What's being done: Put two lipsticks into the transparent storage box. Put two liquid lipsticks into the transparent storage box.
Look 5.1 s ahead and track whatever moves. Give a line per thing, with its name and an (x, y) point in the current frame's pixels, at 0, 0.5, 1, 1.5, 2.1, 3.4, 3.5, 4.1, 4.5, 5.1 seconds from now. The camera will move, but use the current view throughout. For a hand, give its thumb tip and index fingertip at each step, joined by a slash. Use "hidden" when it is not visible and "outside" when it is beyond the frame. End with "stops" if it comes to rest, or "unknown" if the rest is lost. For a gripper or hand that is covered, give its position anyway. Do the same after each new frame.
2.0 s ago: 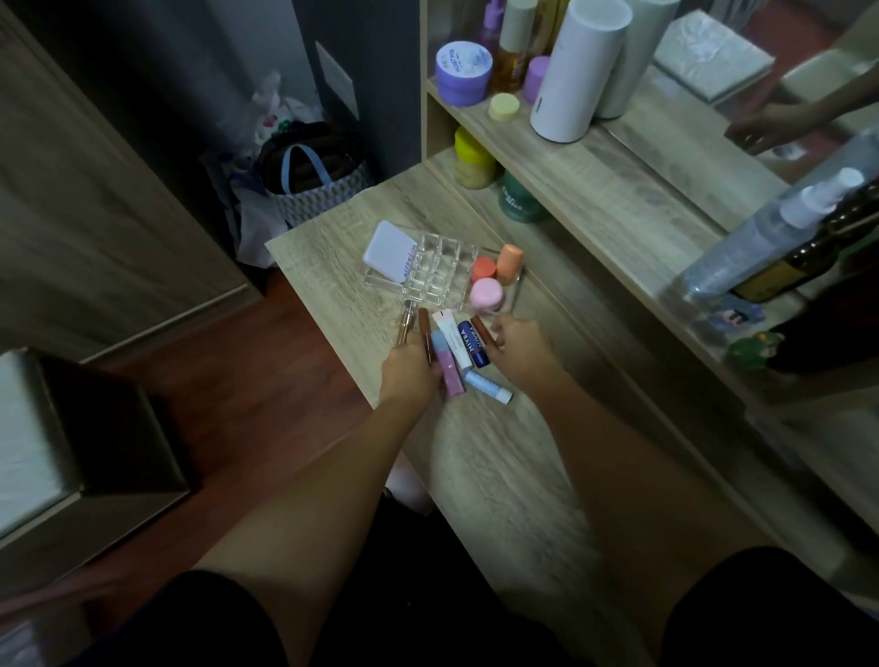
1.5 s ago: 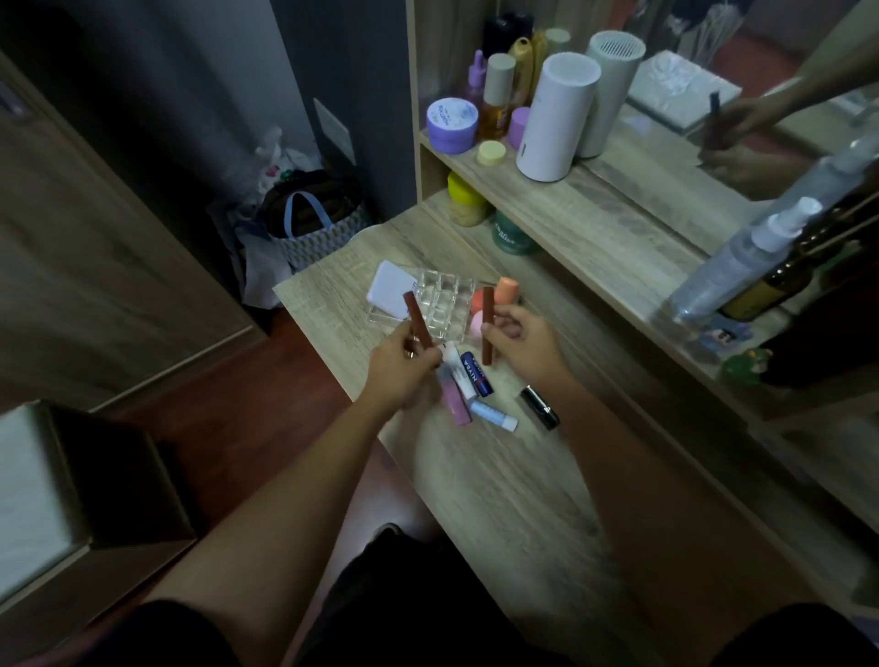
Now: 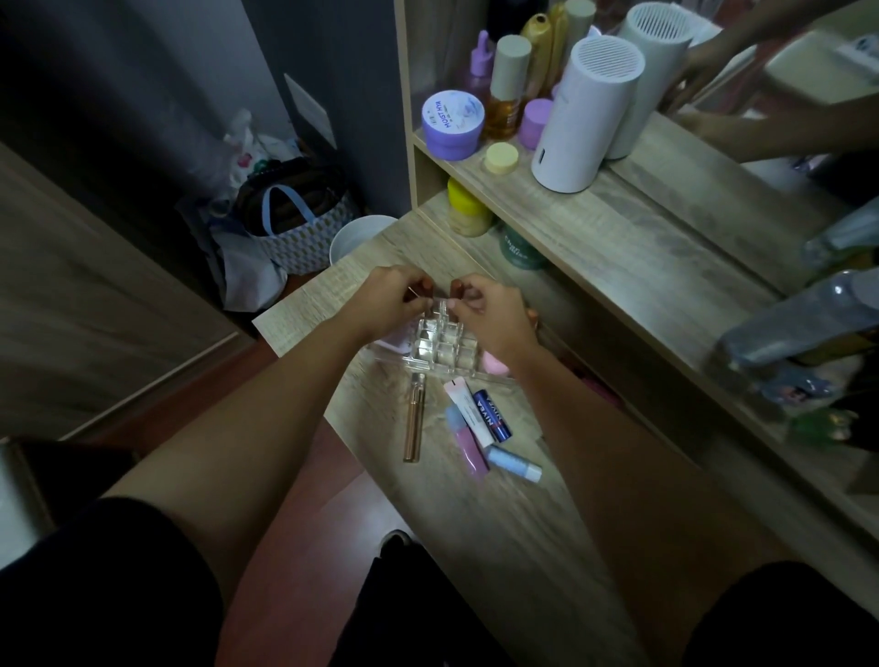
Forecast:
gold liquid lipstick with silver cap: (415, 418) (415, 418) (415, 418) (415, 418) (414, 422) (405, 308) (410, 309) (424, 310) stops
pink liquid lipstick with blue cap: (466, 441) (466, 441) (466, 441) (466, 441) (458, 431) (481, 310) (479, 310) stops
left hand: (426, 301)/(429, 288) (423, 301)/(429, 285) (424, 304)/(428, 288) (409, 319)/(402, 291) (429, 425)/(405, 420) (418, 319)/(412, 311) (420, 321)/(414, 312) (425, 324)/(419, 307) stops
right hand: (453, 307)/(452, 296) (451, 312)/(447, 298) (457, 317)/(455, 294) (475, 348)/(477, 332) (464, 441)/(475, 440) (480, 326)/(480, 311) (480, 325)/(479, 310) (481, 320)/(478, 323) (470, 316)/(474, 308) (487, 316)/(489, 304)

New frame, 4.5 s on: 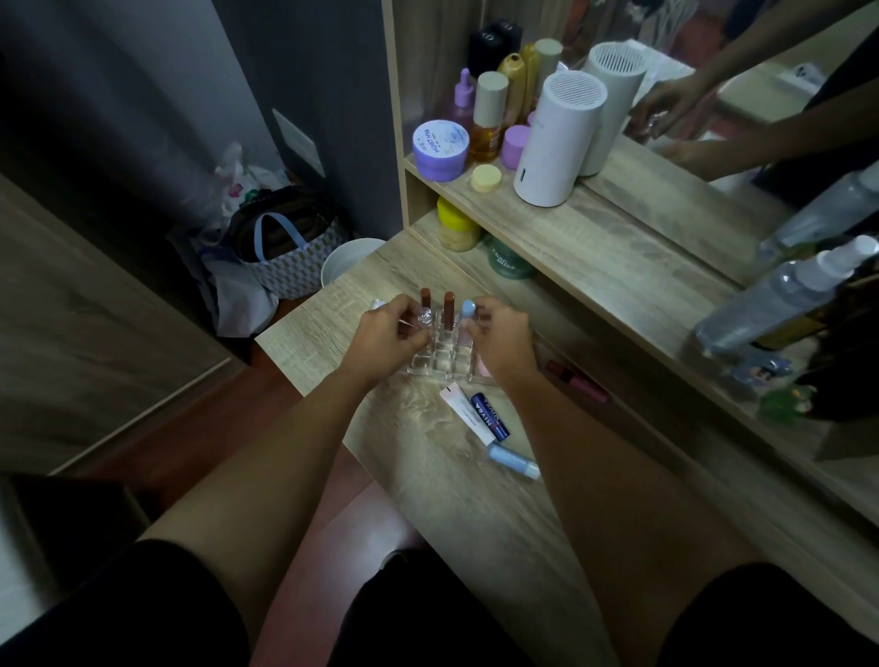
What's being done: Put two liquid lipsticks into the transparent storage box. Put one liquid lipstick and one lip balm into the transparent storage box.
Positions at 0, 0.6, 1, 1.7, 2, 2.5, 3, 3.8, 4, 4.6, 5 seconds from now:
pale pink squeeze tube: (466, 413) (466, 413) (466, 413) (464, 413) (461, 402) (456, 401) (413, 363) (445, 331) stops
rose liquid lipstick with red cap: (577, 381) (577, 381) (577, 381) (553, 364) (551, 365) (555, 366) (488, 348) (473, 328) (469, 333) stops
left hand: (430, 333)/(420, 319) (427, 335)/(414, 318) (433, 377)/(421, 370) (461, 429)/(470, 409) (465, 424)/(468, 415) (459, 421)/(443, 391) (411, 350)/(417, 370) (441, 322)/(432, 318) (440, 325)/(434, 317) (445, 328)/(437, 318) (450, 323)/(442, 309)
right hand: (466, 323)/(468, 316) (481, 322)/(483, 311) (513, 355)/(513, 337) (566, 403)/(562, 367) (571, 396)/(563, 364) (558, 380)/(559, 356) (500, 349)/(503, 330) (479, 341)/(480, 320) (477, 344)/(477, 321) (471, 347)/(472, 324) (488, 352)/(490, 333)

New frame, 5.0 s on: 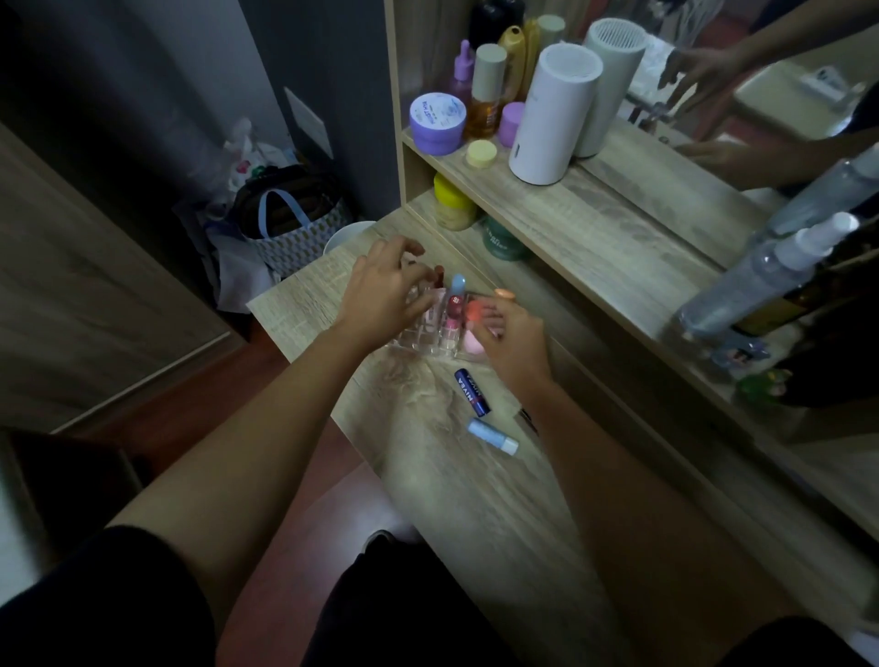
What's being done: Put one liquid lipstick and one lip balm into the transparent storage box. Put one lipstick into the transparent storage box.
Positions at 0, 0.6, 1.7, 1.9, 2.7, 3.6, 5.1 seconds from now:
dark blue lip balm: (472, 392) (476, 400) (398, 318) (400, 319) (405, 325) stops
light blue lip balm: (493, 437) (489, 432) (430, 320) (428, 325) stops
black lipstick: (526, 419) (526, 419) (526, 419) (526, 419) (526, 419) (489, 384) (459, 336)
left hand: (434, 294)/(428, 279) (453, 394)/(477, 380) (400, 327)/(396, 309) (402, 332)/(398, 310) (397, 337)/(392, 323) (428, 429)/(431, 395) (428, 438)/(430, 396)
right hand: (473, 326)/(475, 308) (494, 448)/(499, 426) (428, 333)/(434, 313) (426, 339)/(430, 323) (444, 353)/(450, 333) (485, 393)/(491, 374) (443, 346)/(453, 320)

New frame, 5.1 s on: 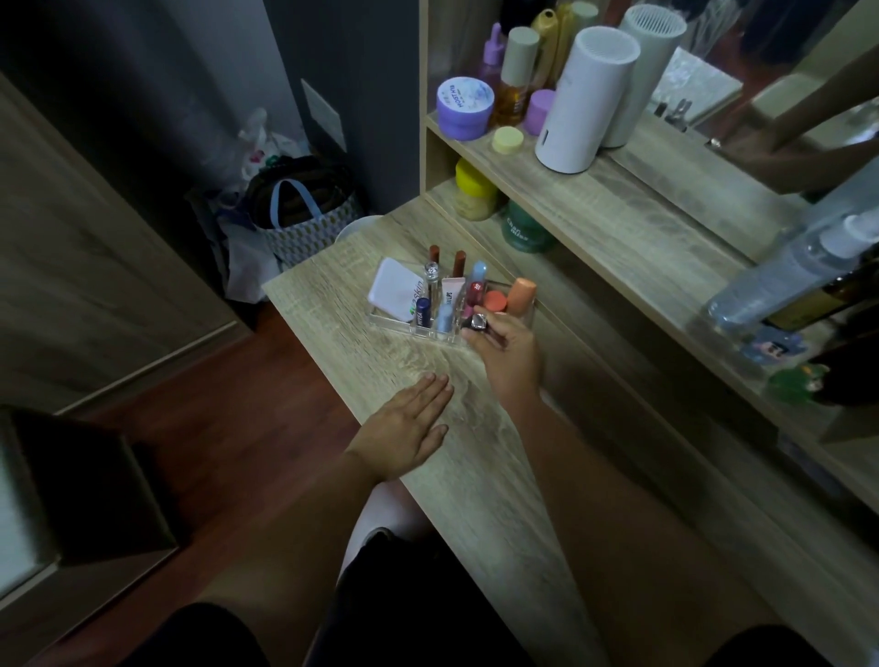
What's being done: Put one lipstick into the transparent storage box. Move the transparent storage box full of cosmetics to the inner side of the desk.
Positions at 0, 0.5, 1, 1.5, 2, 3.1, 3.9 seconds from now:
slim brown lipstick: (434, 256) (434, 256) (434, 256) (434, 256) (433, 254) (452, 205) (453, 196)
slim brown lipstick: (459, 264) (459, 264) (459, 264) (459, 264) (459, 264) (469, 219) (469, 211)
gold liquid lipstick with silver cap: (434, 281) (434, 281) (434, 281) (434, 281) (431, 279) (438, 217) (439, 207)
pink liquid lipstick with blue cap: (479, 272) (479, 272) (479, 272) (479, 272) (477, 271) (481, 236) (482, 226)
pale pink squeeze tube: (452, 290) (452, 290) (452, 290) (452, 290) (451, 289) (452, 237) (453, 229)
rose liquid lipstick with red cap: (474, 293) (474, 293) (474, 293) (474, 293) (472, 294) (467, 251) (469, 240)
dark blue lip balm: (423, 311) (423, 311) (423, 311) (423, 311) (421, 309) (422, 241) (422, 231)
light blue lip balm: (445, 318) (445, 318) (445, 318) (445, 318) (443, 314) (435, 257) (434, 246)
black lipstick: (478, 325) (470, 321) (468, 321) (466, 323) (464, 323) (451, 273) (450, 264)
transparent storage box: (449, 308) (449, 308) (449, 308) (450, 311) (447, 310) (447, 257) (448, 249)
left hand: (442, 427)/(445, 385) (443, 426)/(445, 385) (445, 425)/(446, 383) (377, 335)/(357, 306) (383, 320)/(382, 285) (396, 241)/(404, 211) (402, 224)/(404, 199)
right hand: (462, 333)/(473, 307) (460, 333)/(468, 306) (461, 336)/(475, 322) (475, 366)/(532, 329) (478, 349)/(518, 310) (451, 298)/(504, 299) (447, 289)/(505, 285)

